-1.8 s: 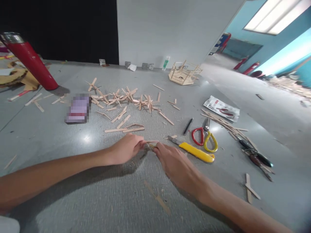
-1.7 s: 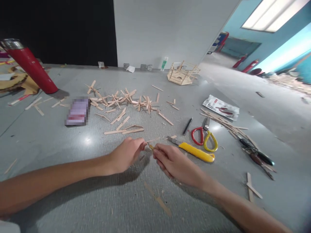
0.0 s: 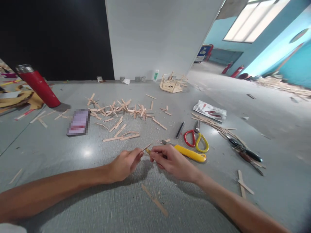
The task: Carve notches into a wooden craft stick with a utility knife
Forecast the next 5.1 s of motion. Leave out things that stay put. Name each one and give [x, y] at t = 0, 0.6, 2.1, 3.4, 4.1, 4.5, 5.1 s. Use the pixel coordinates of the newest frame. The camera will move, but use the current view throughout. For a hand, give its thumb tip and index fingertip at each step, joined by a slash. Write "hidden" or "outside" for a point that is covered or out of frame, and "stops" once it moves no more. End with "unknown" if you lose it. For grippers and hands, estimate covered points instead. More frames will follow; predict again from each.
wooden craft stick: [145, 148] [142, 145] [147, 143] [134, 139] [134, 135] [132, 137] [144, 144]
slim gold utility knife: [151, 153] [152, 156] [149, 152] [152, 159] [151, 160] [153, 161] [148, 151]
left hand: [142, 155]/[140, 161] [139, 150]/[139, 156] [141, 153]/[141, 157] [134, 141]/[134, 150] [135, 143]/[138, 148] [134, 143]/[138, 147] [140, 150]/[141, 157]
right hand: [149, 153]/[153, 164] [148, 157]/[148, 159] [149, 152]/[156, 168] [156, 157]/[147, 160] [156, 158]/[155, 171] [156, 154]/[155, 170] [147, 152]/[148, 162]

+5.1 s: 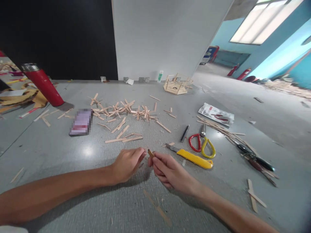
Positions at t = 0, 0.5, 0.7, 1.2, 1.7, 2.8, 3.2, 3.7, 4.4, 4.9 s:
wooden craft stick: [147, 148] [150, 148] [149, 146] [147, 147] [152, 148] [150, 148] [155, 153] [155, 155] [153, 150] [144, 138]
slim gold utility knife: [152, 155] [155, 154] [151, 153] [152, 151] [155, 152] [153, 153] [159, 159] [161, 159] [157, 155] [154, 149]
left hand: [144, 154]/[144, 161] [146, 156]/[144, 161] [144, 154]/[143, 160] [144, 153]/[140, 160] [145, 155]/[143, 161] [145, 154]/[140, 161] [147, 156]/[145, 163] [150, 155]/[145, 166] [147, 150]/[144, 161] [141, 142]/[139, 152]
right hand: [150, 157]/[151, 168] [155, 155]/[164, 167] [150, 153]/[155, 168] [150, 150]/[159, 162] [154, 151]/[164, 160] [151, 150]/[156, 163] [157, 156]/[166, 168] [160, 157]/[173, 167] [157, 154]/[168, 163] [151, 151]/[160, 163]

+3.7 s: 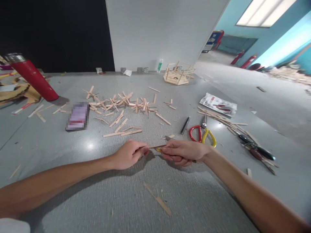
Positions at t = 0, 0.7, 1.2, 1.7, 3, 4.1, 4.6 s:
wooden craft stick: [155, 147] [152, 143] [143, 131] [163, 143] [147, 151] stops
slim gold utility knife: [160, 151] [157, 147] [153, 141] [190, 134] [153, 153] stops
left hand: [149, 147]/[144, 158] [146, 143]/[143, 153] [140, 135]/[138, 145] [154, 147]/[152, 165] [146, 151]/[138, 160] stops
right hand: [159, 149]/[172, 158] [156, 146]/[167, 155] [150, 143]/[159, 155] [179, 137]/[173, 137] [166, 158]/[152, 149] stops

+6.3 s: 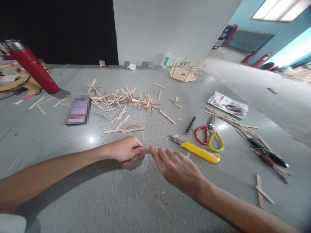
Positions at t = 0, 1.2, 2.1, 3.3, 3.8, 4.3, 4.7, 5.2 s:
wooden craft stick: [147, 151] [148, 153] [148, 153] [149, 152] [155, 139] [179, 172] [179, 174] [148, 133]
slim gold utility knife: hidden [154, 156] [154, 155] [153, 154] [172, 142] [210, 178] [212, 180] [166, 146]
left hand: [150, 151]/[137, 160] [149, 153]/[139, 161] [150, 155]/[138, 161] [150, 153]/[139, 162] [152, 142]/[147, 153] [170, 176]/[171, 181] [175, 180]/[167, 185] [152, 142]/[145, 150]
right hand: [163, 156]/[153, 150] [164, 155]/[151, 151] [156, 158]/[151, 152] [162, 157]/[154, 149] [177, 149]/[169, 137] [182, 168]/[182, 168] [183, 172]/[182, 171] [171, 152]/[164, 151]

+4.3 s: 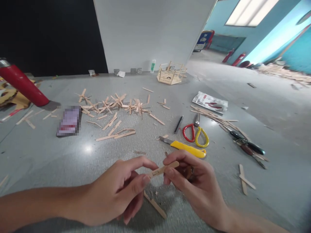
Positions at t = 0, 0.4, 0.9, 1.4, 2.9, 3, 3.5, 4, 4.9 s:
wooden craft stick: [162, 170] [163, 172] [138, 136] [141, 144] [142, 147] [142, 146] [142, 144] [141, 145] [141, 147]
slim gold utility knife: [187, 172] [189, 173] [155, 148] [147, 148] [145, 152] stops
left hand: [153, 175]/[158, 180] [157, 177]/[154, 184] [141, 145]/[136, 153] [141, 147]/[141, 157] [142, 149]/[135, 161] [142, 149]/[135, 161] [139, 149]/[132, 160] [136, 151]/[132, 158] [138, 148]/[131, 161]
right hand: [164, 166]/[165, 166] [165, 169]/[165, 168] [160, 153]/[154, 152] [160, 157]/[147, 144] [155, 158]/[146, 147] [156, 159]/[146, 147] [154, 154]/[148, 148] [152, 153]/[147, 149] [153, 154]/[148, 153]

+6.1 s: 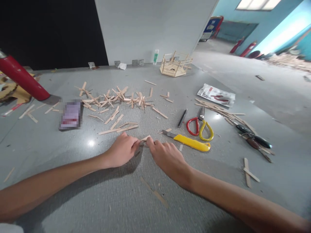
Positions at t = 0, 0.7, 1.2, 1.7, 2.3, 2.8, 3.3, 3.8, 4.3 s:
wooden craft stick: [144, 139] [142, 141] [142, 140] [150, 135] [154, 146] [150, 158] [151, 152] [150, 150] [149, 150]
slim gold utility knife: [146, 146] [144, 146] [145, 145] [160, 145] [160, 151] [155, 149] [152, 147] [151, 148] [149, 148]
left hand: [139, 141]/[132, 152] [140, 142]/[134, 153] [139, 142]/[134, 153] [147, 143]/[149, 154] [153, 159]/[147, 173] [142, 156]/[138, 159] [144, 148]/[145, 151] stops
right hand: [155, 147]/[149, 141] [155, 148]/[150, 145] [153, 144]/[150, 145] [162, 145]/[161, 152] [163, 152]/[163, 163] [150, 152]/[155, 159] [165, 151]/[159, 154] [171, 157]/[152, 147] [169, 157]/[151, 147]

